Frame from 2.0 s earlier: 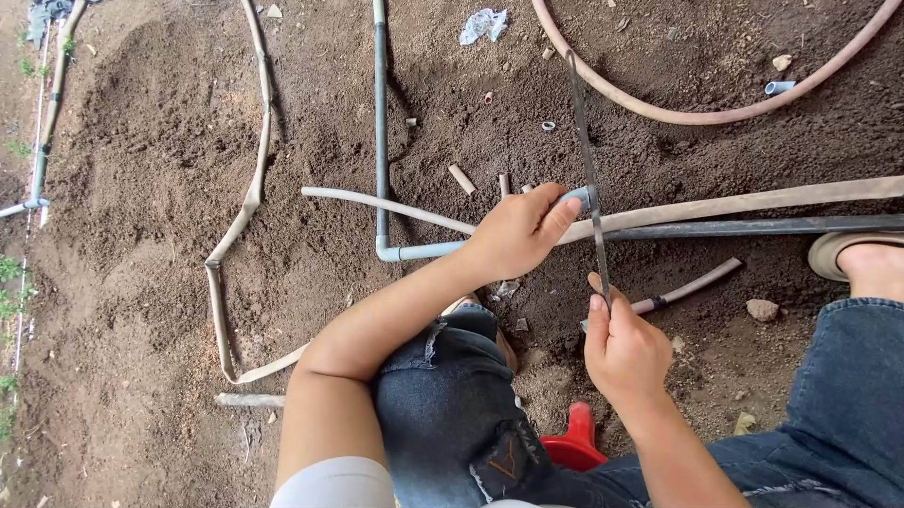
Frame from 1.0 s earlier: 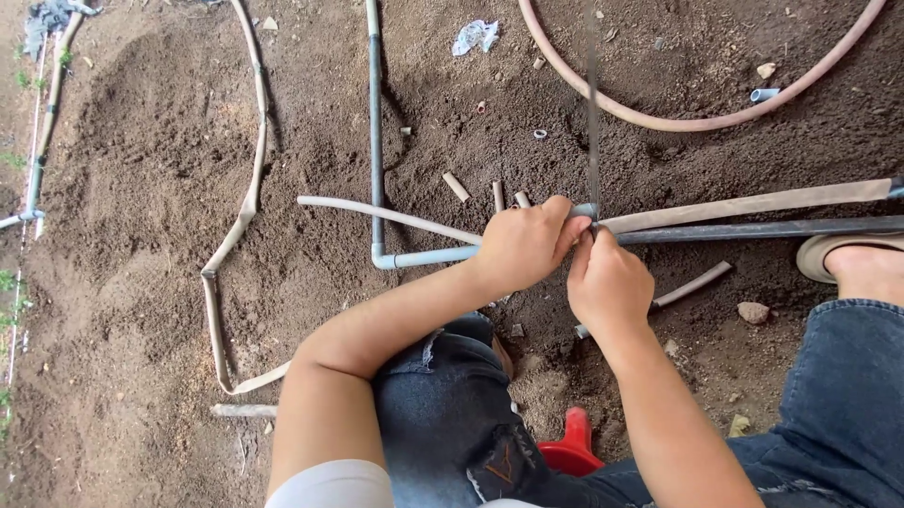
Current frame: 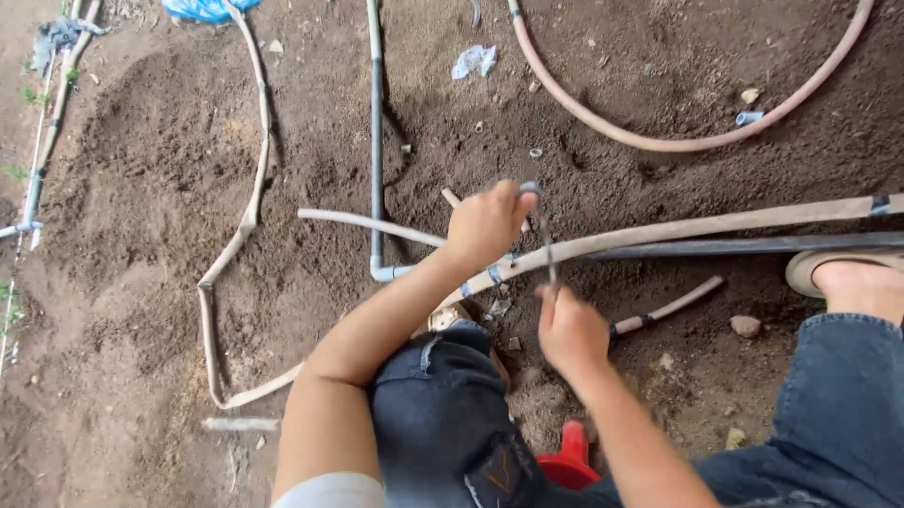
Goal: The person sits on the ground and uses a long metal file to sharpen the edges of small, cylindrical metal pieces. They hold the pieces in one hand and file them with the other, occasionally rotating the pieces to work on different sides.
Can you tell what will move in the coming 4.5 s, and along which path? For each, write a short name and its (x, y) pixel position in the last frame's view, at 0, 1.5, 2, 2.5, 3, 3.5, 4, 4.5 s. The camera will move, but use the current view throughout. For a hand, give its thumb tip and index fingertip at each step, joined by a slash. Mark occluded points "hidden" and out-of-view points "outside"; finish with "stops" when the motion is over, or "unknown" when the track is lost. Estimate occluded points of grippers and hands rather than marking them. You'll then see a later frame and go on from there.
long metal hacksaw blade: (544, 226) (597, 169) (589, 192) (576, 294) (613, 266) (610, 273) (615, 274) (621, 264)
short gray PVC pipe fitting: (525, 190) (581, 233) (577, 239) (477, 149) (551, 205) (547, 210) (560, 220) (557, 223)
left hand: (535, 195)/(515, 208) (580, 241)/(557, 243) (581, 247)/(573, 238) (480, 152)/(481, 140) (546, 199)/(568, 195) (552, 214)/(568, 207) (561, 233)/(578, 215) (566, 237)/(574, 224)
right hand: (545, 289)/(540, 307) (576, 287)/(566, 292) (582, 287)/(569, 293) (593, 377)/(584, 381) (614, 362)/(598, 357) (607, 366)/(592, 362) stops

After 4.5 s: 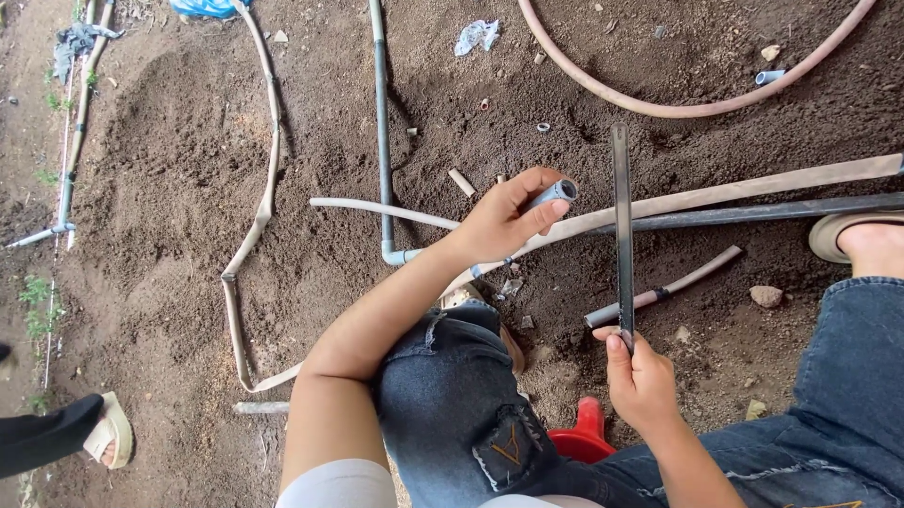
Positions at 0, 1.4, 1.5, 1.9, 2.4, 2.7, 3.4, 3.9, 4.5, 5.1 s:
long metal hacksaw blade: (624, 237) (624, 234) (624, 227) (586, 179) (573, 174) (591, 106) (549, 183) (532, 197) (559, 180) (546, 193)
short gray PVC pipe fitting: (554, 195) (553, 189) (553, 190) (557, 203) (554, 200) (576, 211) (528, 154) (509, 151) (542, 186) (529, 167)
left hand: (562, 209)/(572, 196) (557, 202)/(578, 182) (557, 206)/(579, 180) (559, 217)/(564, 184) (562, 205)/(557, 190) (576, 218)/(574, 209) (538, 161)/(530, 159) (520, 149)/(509, 150) (554, 183)/(545, 188) (535, 171)/(527, 177)
right hand: (614, 344)/(598, 336) (610, 339)/(593, 335) (611, 334)/(594, 329) (591, 288)/(583, 297) (582, 286)/(576, 291) (580, 236)/(577, 247) (553, 242)/(546, 260) (541, 271)/(534, 281) (556, 234)/(551, 251) (554, 239)/(545, 257)

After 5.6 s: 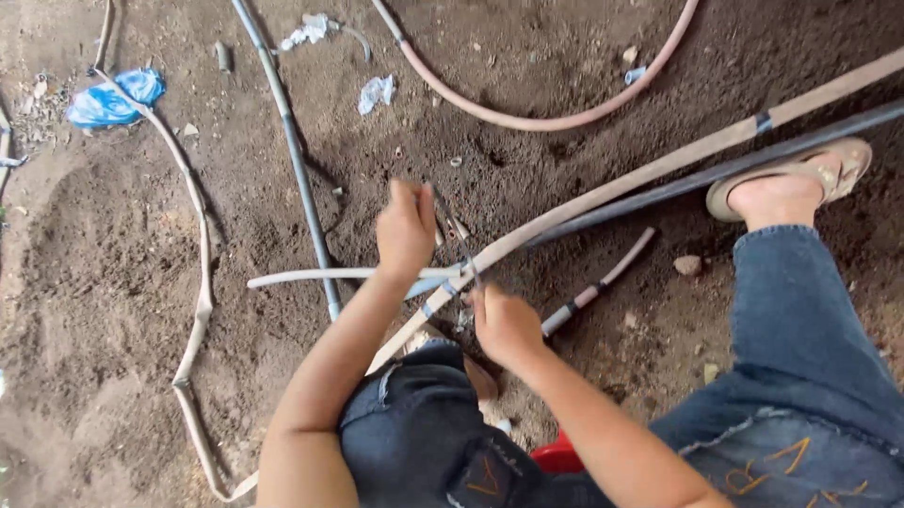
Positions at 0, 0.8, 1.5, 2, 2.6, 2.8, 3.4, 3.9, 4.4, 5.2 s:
long metal hacksaw blade: (455, 233) (460, 232) (501, 173) (507, 181) (487, 267) (509, 265) (582, 132) (588, 138) (558, 145) (583, 127)
short gray PVC pipe fitting: (421, 195) (424, 194) (488, 229) (497, 235) (434, 192) (429, 191) (498, 236) (521, 241) stops
left hand: (430, 190)/(425, 196) (434, 191)/(426, 195) (498, 228)/(488, 226) (505, 234)/(497, 229) (428, 184)/(418, 177) (424, 186)/(421, 176) (502, 243)/(505, 211) (530, 268)/(521, 221) (533, 259)/(528, 222) (524, 249)/(535, 232)
right hand: (467, 295)/(477, 312) (479, 291)/(479, 306) (498, 258)/(496, 283) (507, 260)/(501, 286) (510, 341)/(501, 347) (537, 331)/(539, 347) (568, 240)/(539, 242) (551, 235)/(555, 213) (547, 231)/(546, 214) (555, 244)/(546, 246)

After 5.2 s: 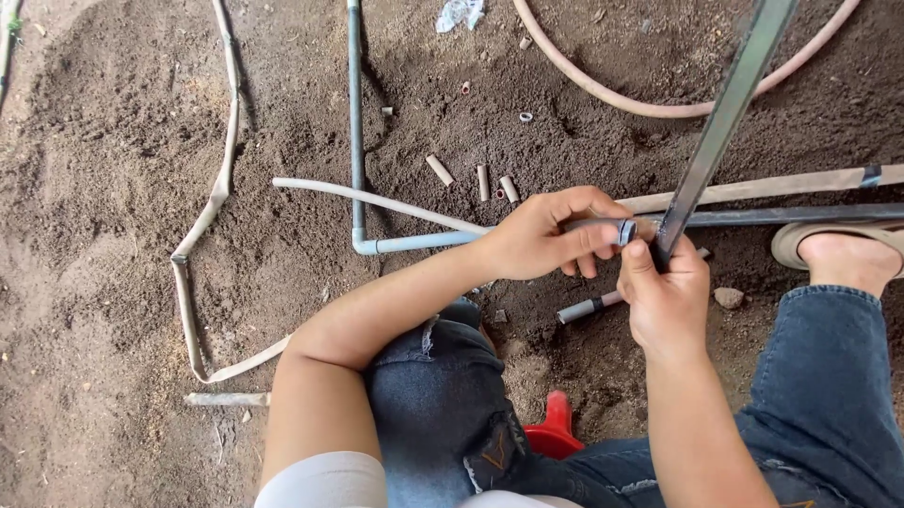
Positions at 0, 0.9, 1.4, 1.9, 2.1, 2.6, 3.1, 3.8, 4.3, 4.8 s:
long metal hacksaw blade: (723, 120) (790, 130) (799, 137) (760, 130) (772, 146) (751, 146) (723, 160) (644, 167) (583, 176) (564, 175)
short gray PVC pipe fitting: (603, 231) (617, 238) (612, 245) (597, 248) (599, 253) (596, 268) (581, 248) (571, 228) (553, 189) (552, 186)
left hand: (613, 236)/(630, 221) (644, 263)/(657, 232) (647, 260)/(661, 245) (618, 273)/(630, 247) (611, 269)/(635, 246) (607, 270)/(596, 279) (589, 265)/(584, 261) (578, 219)/(580, 240) (542, 170)/(551, 201) (549, 167)/(551, 194)
right hand: (636, 239)/(623, 238) (646, 260)/(637, 249) (646, 265)/(643, 253) (625, 257)/(617, 260) (628, 257)/(623, 261) (619, 263)/(617, 261) (609, 279)/(596, 272) (599, 305)/(569, 319) (581, 293)/(569, 278) (576, 287)/(568, 284)

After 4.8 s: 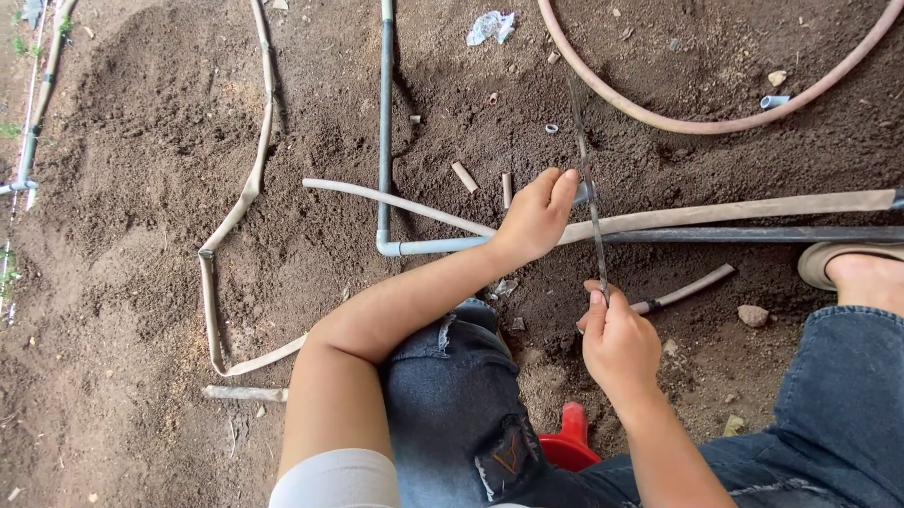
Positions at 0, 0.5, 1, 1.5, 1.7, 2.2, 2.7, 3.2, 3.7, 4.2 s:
long metal hacksaw blade: (589, 183) (586, 195) (564, 209) (570, 192) (591, 154) (587, 160) (609, 162) (617, 132) (660, 109) (623, 144)
short gray PVC pipe fitting: (578, 193) (575, 190) (543, 163) (560, 185) (578, 194) (579, 200) (588, 206) (586, 213) (616, 202) (601, 206)
left hand: (576, 174)/(577, 201) (568, 169)/(574, 196) (523, 147)/(541, 168) (558, 163)/(563, 184) (567, 168)/(572, 190) (570, 174)/(569, 198) (582, 178)/(578, 202) (582, 188)/(574, 209) (618, 170)/(612, 194) (599, 180)/(592, 196)
right hand: (597, 293)/(589, 291) (588, 293)/(575, 299) (562, 283)/(556, 288) (561, 269)/(551, 285) (573, 237)/(567, 243) (573, 234)/(571, 239) (585, 243)/(586, 251) (584, 237)/(583, 245) (613, 221)/(606, 232) (591, 230)/(588, 236)

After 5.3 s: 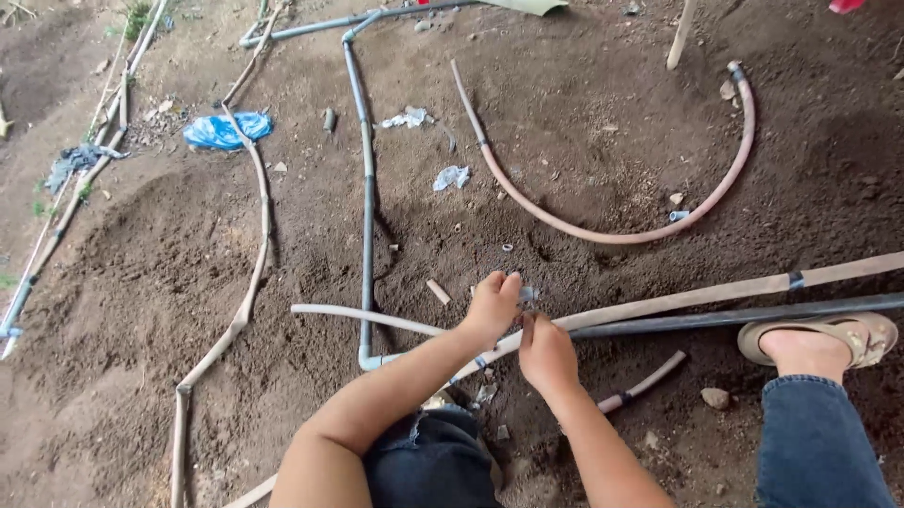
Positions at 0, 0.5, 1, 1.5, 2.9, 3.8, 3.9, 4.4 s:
long metal hacksaw blade: (530, 275) (525, 286) (531, 290) (544, 306) (548, 299) (550, 296) (550, 290) (547, 268)
short gray PVC pipe fitting: (524, 295) (523, 303) (526, 302) (537, 306) (538, 317) (538, 311) (540, 317) (548, 315)
left hand: (514, 279)/(513, 293) (516, 282)/(521, 299) (522, 285)/(523, 298) (542, 307)/(530, 326) (542, 327)/(537, 331) (537, 319)/(537, 331) (546, 327)/(537, 333) (552, 317)/(543, 322)
right hand: (527, 317)/(525, 331) (516, 338)/(512, 341) (525, 334)/(520, 340) (548, 347)/(546, 350) (550, 340)/(550, 343) (548, 341)/(552, 342) (549, 339)/(551, 341) (552, 345)/(556, 348)

